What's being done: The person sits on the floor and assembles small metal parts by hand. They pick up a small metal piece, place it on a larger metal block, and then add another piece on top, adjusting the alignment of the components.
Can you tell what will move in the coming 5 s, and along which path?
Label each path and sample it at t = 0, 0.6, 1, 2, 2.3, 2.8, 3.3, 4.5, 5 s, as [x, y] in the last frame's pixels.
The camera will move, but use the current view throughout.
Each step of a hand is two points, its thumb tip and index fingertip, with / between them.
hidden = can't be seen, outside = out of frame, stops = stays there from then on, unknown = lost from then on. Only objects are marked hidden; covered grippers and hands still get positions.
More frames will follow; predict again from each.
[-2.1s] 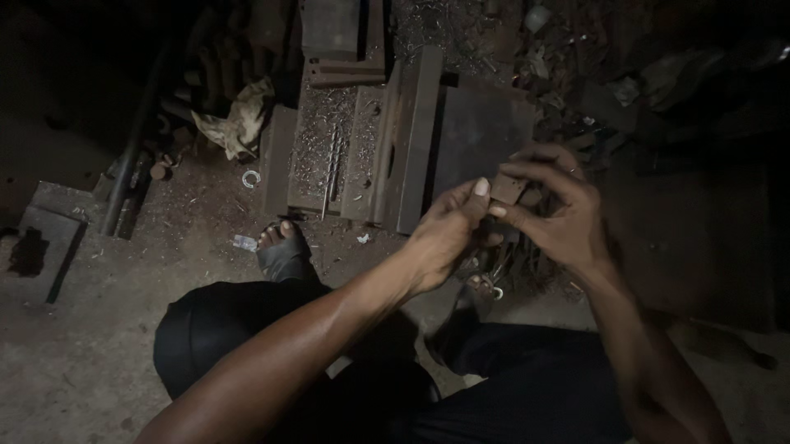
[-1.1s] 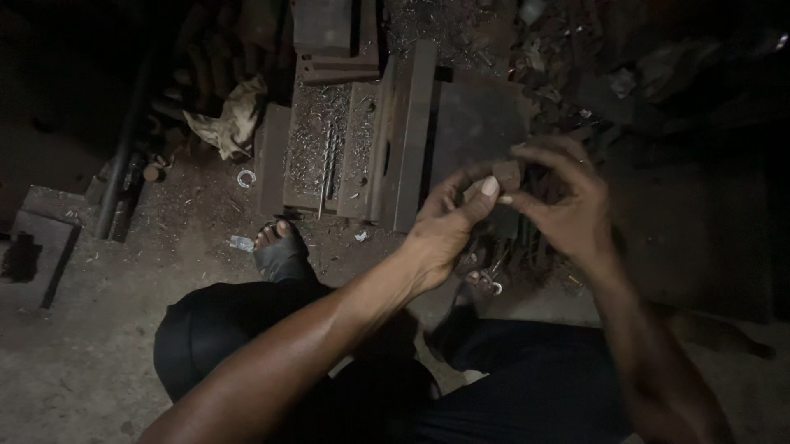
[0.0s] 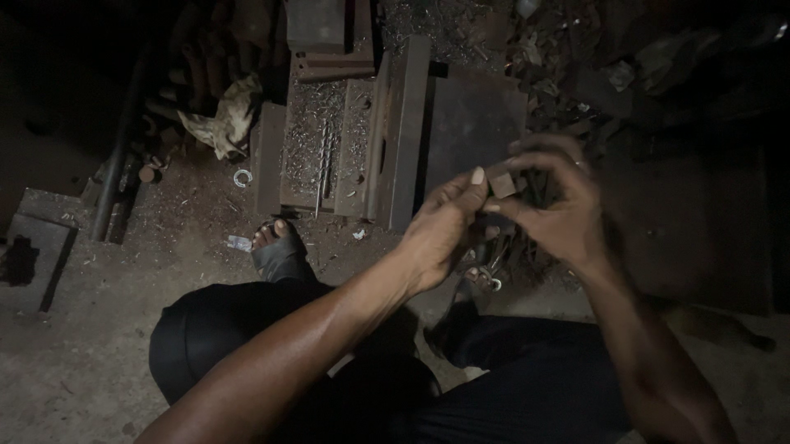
small drilled metal block: [500, 183] [482, 194] [488, 196] [496, 196] hidden hidden hidden hidden hidden
shiny square metal bar: hidden hidden hidden hidden hidden hidden [472, 180] [522, 183] [510, 173]
left hand: [480, 177]/[505, 189] [470, 166]/[500, 193] [463, 162]/[505, 200] [472, 168]/[510, 194] [477, 151]/[484, 187] [431, 142]/[467, 130] [445, 152]/[476, 150] [510, 217]/[499, 172] [496, 199]/[493, 153]
right hand: [489, 202]/[511, 163] [484, 211]/[499, 178] [484, 211]/[496, 181] [490, 212]/[498, 176] [555, 162]/[551, 142] [499, 184]/[506, 161] [488, 198]/[485, 169] [543, 182]/[583, 145] [516, 187]/[535, 146]

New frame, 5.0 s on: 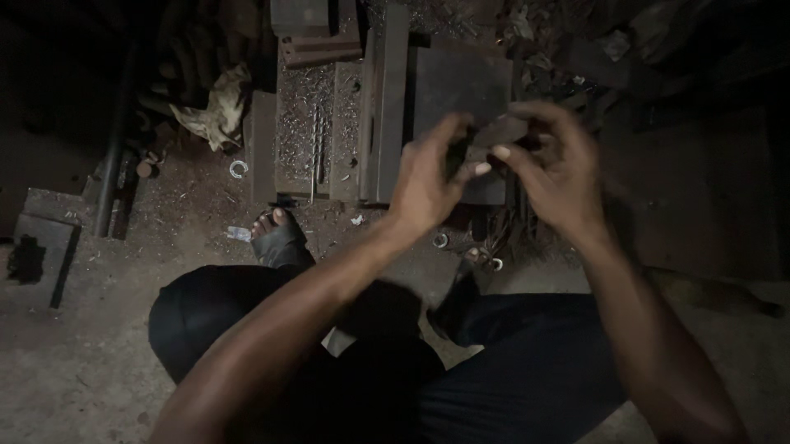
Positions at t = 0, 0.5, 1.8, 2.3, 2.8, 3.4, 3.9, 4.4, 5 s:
left hand: [481, 166]/[475, 118] [447, 175]/[457, 130] [447, 161]/[462, 113] [445, 175]/[452, 108] [433, 169]/[465, 97] [450, 163]/[460, 90] [451, 147]/[458, 94] [451, 169]/[463, 124] [455, 195]/[463, 126]
right hand: [500, 151]/[517, 106] [491, 160]/[501, 122] [479, 151]/[512, 100] [482, 153]/[493, 123] [483, 164]/[493, 126] [478, 161]/[483, 142] [477, 164]/[482, 144] stops

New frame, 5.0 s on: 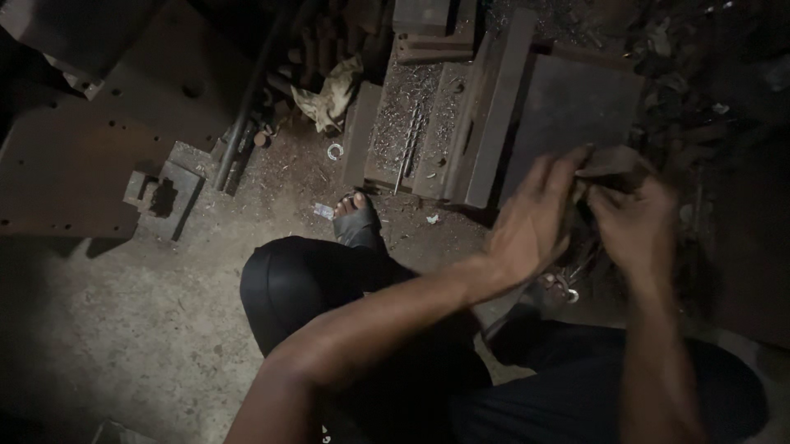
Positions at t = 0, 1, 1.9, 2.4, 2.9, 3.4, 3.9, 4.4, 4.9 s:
shiny square metal bar: [607, 163] [608, 165] [602, 166] [612, 163] [601, 162] [600, 164] [588, 164] [601, 170] [657, 165]
left hand: [556, 211]/[583, 142] [568, 173]/[572, 131] [578, 180]/[584, 142] [583, 177]/[600, 145] [589, 180]/[592, 150] [588, 177]/[614, 151] [569, 181]/[608, 124] [596, 180]/[605, 141] [588, 178]/[623, 130]
right hand: [591, 187]/[593, 163] [603, 189]/[626, 137] [669, 190]/[708, 146] [614, 189]/[628, 146] [601, 185]/[619, 150] [592, 191]/[610, 150] [581, 190]/[600, 156] [587, 192]/[626, 144] [654, 170]/[701, 138]

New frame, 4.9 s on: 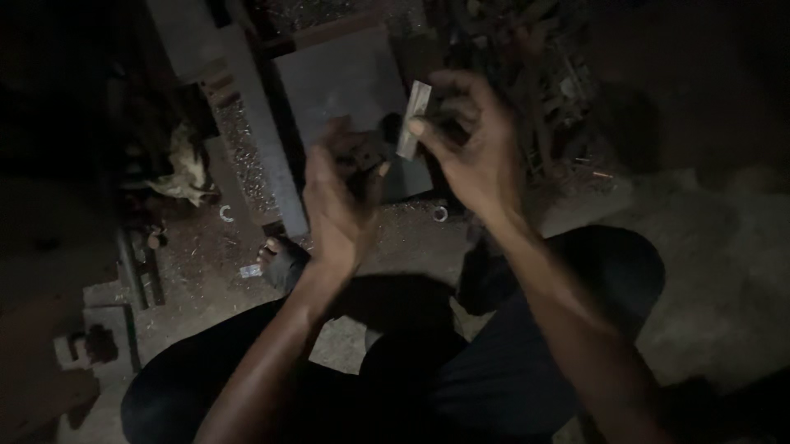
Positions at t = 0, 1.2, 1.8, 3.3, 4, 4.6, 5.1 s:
small drilled metal block: [367, 152] [378, 159] [380, 151] [382, 156] [375, 155] [372, 156] [362, 147]
shiny square metal bar: [413, 120] [379, 126] [382, 129] [383, 134] [377, 130] [373, 132] [365, 122]
left hand: [372, 162]/[331, 123] [396, 178]/[344, 111] [385, 173]/[352, 129] [381, 180]/[359, 130] [370, 173]/[344, 119] [372, 175]/[343, 127] [360, 174]/[339, 121]
right hand: [411, 127]/[435, 75] [411, 132]/[389, 112] [394, 168]/[393, 105] [393, 172]/[397, 112] [642, 42]/outside [650, 59]/[624, 50] [643, 67]/[624, 59]

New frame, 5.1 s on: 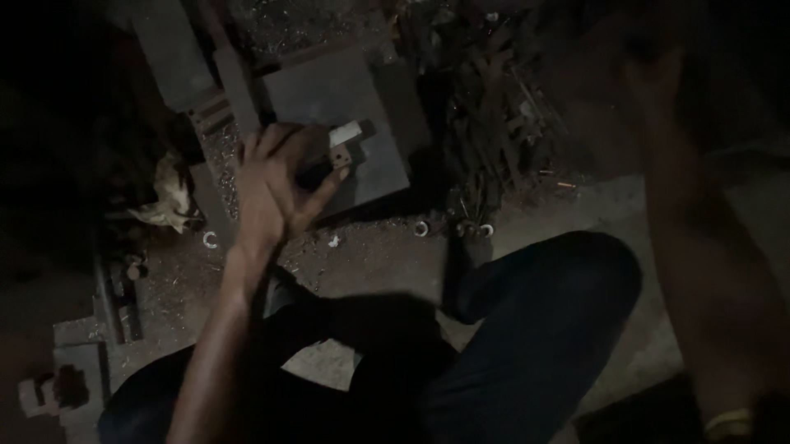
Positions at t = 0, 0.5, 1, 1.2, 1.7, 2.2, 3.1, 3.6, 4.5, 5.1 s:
small drilled metal block: [339, 157] [354, 136] [366, 137] [366, 139] [363, 135] [369, 129] [378, 136] [381, 128] [368, 209] [384, 167]
shiny square metal bar: [341, 134] [358, 113] [368, 115] [368, 117] [364, 114] [369, 108] [374, 115] [377, 108] [362, 190] [380, 147]
left hand: [339, 179]/[318, 136] [349, 162]/[326, 107] [361, 165]/[333, 111] [368, 160]/[336, 113] [362, 157]/[335, 105] [374, 150]/[340, 105] [379, 153]/[354, 109] [383, 142]/[358, 102] [367, 214]/[341, 174] [384, 180]/[357, 136]
right hand: [588, 76]/[572, 71] [533, 154]/[529, 147] [532, 128]/[536, 121] [529, 117]/[531, 111] [537, 131]/[543, 115] [535, 128]/[540, 125] [459, 89]/[461, 83] [457, 84]/[459, 79] [464, 68]/[468, 61] [449, 65]/[454, 56]

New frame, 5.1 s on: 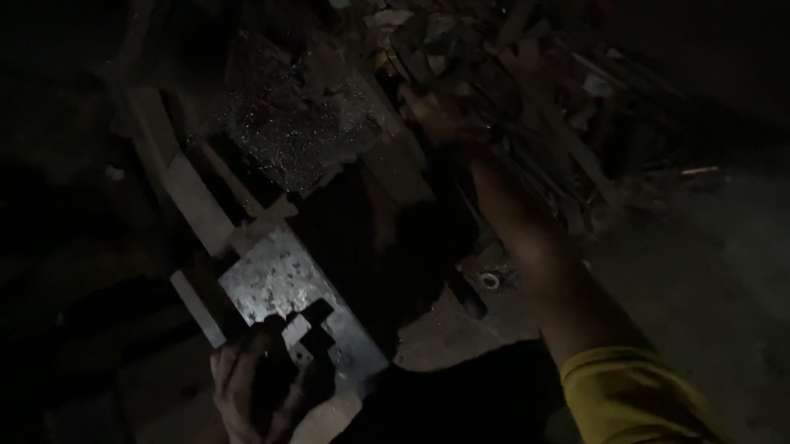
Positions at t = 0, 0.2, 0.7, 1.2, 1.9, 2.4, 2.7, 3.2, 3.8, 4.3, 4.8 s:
small drilled metal block: [300, 354] [290, 347] [272, 347] [257, 371] [251, 379] [259, 377] [258, 376] [246, 383] [237, 386] stops
shiny square metal bar: [293, 332] [283, 325] [262, 333] [237, 368] [225, 380] [247, 366] [247, 363] [238, 368] [229, 366] [249, 358] [245, 354]
left hand: [305, 368]/[268, 328] [295, 356]/[262, 318] [268, 379]/[241, 329] [261, 399]/[224, 354] [285, 424]/[227, 355] [286, 418]/[239, 352] [286, 414]/[238, 350] [269, 418]/[193, 358] [281, 411]/[184, 391] [285, 395]/[235, 361] [277, 393]/[240, 363]
right hand: [423, 110]/[428, 96] [436, 129]/[439, 112] [526, 212]/[530, 182] [300, 425]/[270, 403] [297, 392]/[251, 329] [300, 392]/[258, 314] [299, 387]/[262, 304] [300, 388]/[268, 297] [306, 386]/[293, 292] [310, 374]/[297, 318] [310, 364]/[303, 308]

